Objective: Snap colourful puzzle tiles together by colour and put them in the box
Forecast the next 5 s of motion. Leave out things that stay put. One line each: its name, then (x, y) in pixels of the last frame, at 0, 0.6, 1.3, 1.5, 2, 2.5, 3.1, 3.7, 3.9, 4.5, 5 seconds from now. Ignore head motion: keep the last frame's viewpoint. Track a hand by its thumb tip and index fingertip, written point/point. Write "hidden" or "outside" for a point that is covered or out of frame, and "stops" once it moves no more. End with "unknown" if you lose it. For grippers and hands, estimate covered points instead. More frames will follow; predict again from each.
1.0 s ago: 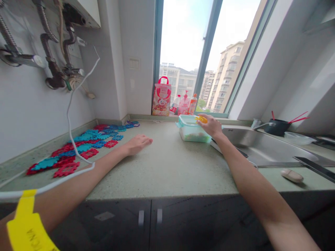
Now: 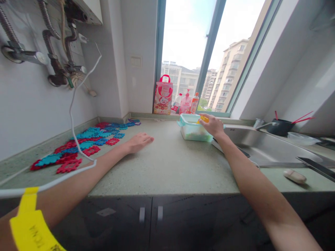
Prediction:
turquoise puzzle tile: hidden hidden hidden hidden hidden hidden (117, 125) (156, 146) stops
left hand: (153, 139)/(152, 143) (153, 139)/(152, 145) (154, 140)/(152, 145) (154, 140)/(152, 146) (138, 133)/(135, 132) (105, 137)/(99, 133) (121, 129)/(118, 121) (141, 135)/(140, 132) (120, 131)/(109, 128) (109, 128)/(108, 124) (155, 131)/(153, 123)
right hand: (200, 120)/(200, 115) (199, 121)/(199, 118) (200, 121)/(199, 119) (201, 121)/(199, 120) (187, 125)/(182, 121) (182, 131)/(176, 128) (182, 131)/(176, 127) (182, 132)/(176, 129) (181, 132)/(176, 129) (180, 132)/(174, 129) (162, 145)/(158, 130)

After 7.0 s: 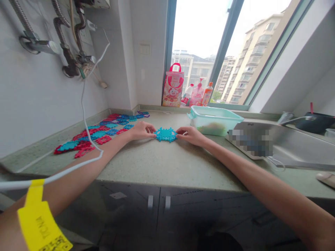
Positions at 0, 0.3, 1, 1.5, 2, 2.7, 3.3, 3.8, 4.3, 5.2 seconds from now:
turquoise puzzle tile: (166, 137) (165, 140) (162, 141) (161, 142) (162, 140) (161, 141) (163, 143) (164, 141) (164, 139) (189, 135)
turquoise puzzle tile: (166, 133) (165, 134) (165, 135) (166, 136) (168, 134) (169, 136) (171, 139) (174, 139) (174, 138) (202, 139)
left hand: (156, 137)/(155, 134) (156, 138)/(154, 135) (156, 139)/(154, 138) (156, 142)/(154, 142) (158, 143)/(158, 140) (159, 146)/(161, 137) (157, 146)/(157, 137) (160, 145)/(157, 141) (162, 142)/(163, 137) (154, 132)/(146, 136)
right hand: (176, 136)/(176, 136) (172, 135)/(174, 136) (169, 136)/(169, 135) (168, 138)/(166, 132) (170, 136)/(169, 126) (173, 137)/(176, 137) (171, 144)/(167, 135) (170, 144)/(167, 139) (171, 143)/(167, 139) (177, 137)/(179, 128)

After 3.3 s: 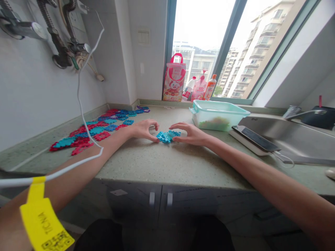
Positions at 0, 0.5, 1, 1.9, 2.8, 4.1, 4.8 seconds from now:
turquoise puzzle tile: (164, 138) (165, 137) (165, 135) (192, 130) stops
turquoise puzzle tile: (173, 135) (175, 134) (175, 134) (205, 134) stops
turquoise puzzle tile: hidden hidden hidden hidden hidden (153, 135) (164, 145)
red puzzle tile: hidden hidden hidden hidden hidden (145, 137) (115, 135)
left hand: (158, 142)/(157, 133) (161, 141)/(157, 136) (163, 137)/(163, 133) (155, 127)/(146, 131) (86, 149)/(79, 133) (145, 141)/(151, 132) (143, 136)/(148, 130)
right hand: (173, 139)/(168, 130) (171, 139)/(168, 134) (173, 138)/(168, 134) (179, 132)/(180, 123) (161, 141)/(164, 146) (172, 145)/(167, 141) (174, 145)/(167, 149)

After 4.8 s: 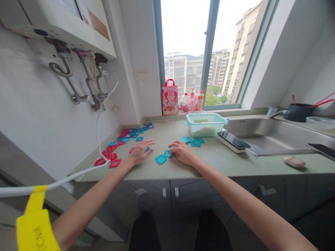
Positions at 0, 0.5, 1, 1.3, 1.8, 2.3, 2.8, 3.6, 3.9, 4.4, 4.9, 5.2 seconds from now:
turquoise puzzle tile: (187, 140) (187, 140) (180, 142) (174, 143) (154, 141) stops
turquoise puzzle tile: (197, 142) (197, 142) (193, 141) (190, 140) (161, 140) stops
turquoise puzzle tile: (161, 159) (166, 159) (166, 157) (145, 159) (131, 160) stops
turquoise puzzle tile: (168, 153) (175, 160) (188, 150) (182, 150) (160, 146) (162, 145) stops
turquoise puzzle tile: hidden hidden hidden hidden hidden hidden hidden (119, 142) (117, 140) (121, 141) (124, 140) (144, 134)
red puzzle tile: (132, 150) (117, 156) (117, 156) (117, 156) (117, 156) (117, 156) (117, 156) (117, 156) (117, 156) (117, 156) (117, 156) hidden
red puzzle tile: hidden (176, 142) (170, 141) (145, 143) (135, 146) stops
blue puzzle tile: (147, 149) (130, 150) stops
blue puzzle tile: hidden (178, 148) (170, 147) (147, 149) (135, 151) stops
left hand: (153, 149)/(156, 144) (173, 168)/(180, 150) (175, 155)/(175, 143) (151, 155)/(150, 146) (121, 141)/(117, 142) (121, 144)/(119, 143) (131, 140)/(126, 141) (123, 145)/(113, 146) (121, 144)/(112, 141) (121, 145)/(117, 144) (123, 143)/(119, 140) (141, 134)/(140, 134)
right hand: (176, 153)/(171, 157) (177, 164)/(180, 165) (183, 151)/(183, 141) (177, 152)/(175, 144) (157, 142)/(156, 136) (158, 141)/(157, 135) (160, 142)/(157, 137) (161, 140)/(159, 136) (166, 134)/(165, 133) (166, 136)/(164, 134) stops

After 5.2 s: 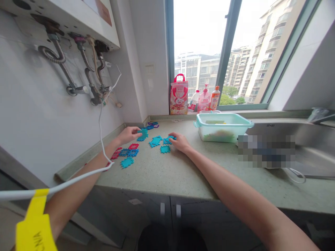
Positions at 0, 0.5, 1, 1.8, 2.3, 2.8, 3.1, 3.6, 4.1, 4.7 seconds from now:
turquoise puzzle tile: (155, 142) (155, 142) (155, 142) (163, 142) (166, 146) (167, 146) (169, 147) hidden hidden hidden
turquoise puzzle tile: (168, 140) (169, 139) (172, 139) (174, 139) (182, 140) (180, 141) (175, 137) hidden hidden hidden
turquoise puzzle tile: (143, 132) (157, 141) (157, 141) (162, 138) (166, 144) (168, 145) (169, 145) hidden hidden hidden
stack of turquoise puzzle tiles: hidden hidden hidden hidden hidden hidden hidden (167, 149) (167, 150) (177, 135)
left hand: (142, 132)/(141, 132) (148, 134)/(148, 135) (154, 137)/(156, 135) (166, 136)/(168, 137) (170, 147)/(174, 144) (163, 149)/(167, 145) (162, 146)/(167, 140) (158, 140)/(162, 140) (155, 140)/(157, 137) (168, 147)/(168, 134)
right hand: (170, 139)/(168, 136) (170, 138)/(168, 135) (177, 138)/(171, 134) (178, 145)/(178, 143) (187, 141)/(183, 136) (183, 144)/(183, 140) (180, 141)/(177, 136) (173, 152)/(169, 147) (172, 155)/(170, 150) (178, 140)/(178, 133)

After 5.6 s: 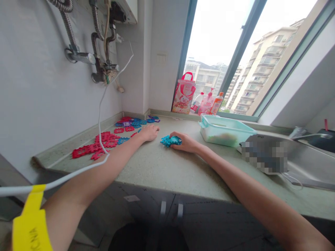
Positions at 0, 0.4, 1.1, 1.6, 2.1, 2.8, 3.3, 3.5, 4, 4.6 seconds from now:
turquoise puzzle tile: hidden hidden hidden hidden hidden hidden (123, 150) (123, 150) (123, 150) (149, 150)
stack of turquoise puzzle tiles: (171, 141) (175, 139) (237, 115) (234, 120) (231, 124) stops
blue puzzle tile: (123, 140) (123, 140) (123, 140) (123, 140) (123, 140) (123, 140) (123, 140) (132, 141) (151, 143) (151, 143)
blue puzzle tile: (135, 140) (135, 140) (135, 140) (135, 140) (135, 140) (135, 140) (135, 140) (140, 138) (150, 135) (150, 135)
right hand: (172, 146)/(169, 139) (176, 145)/(172, 137) (232, 119)/(239, 115) (219, 118)/(219, 113) (180, 141)/(177, 139) (183, 142)/(179, 142) (183, 142)/(179, 142) (183, 142)/(179, 142) (174, 145)/(168, 140) (152, 163)/(149, 158)

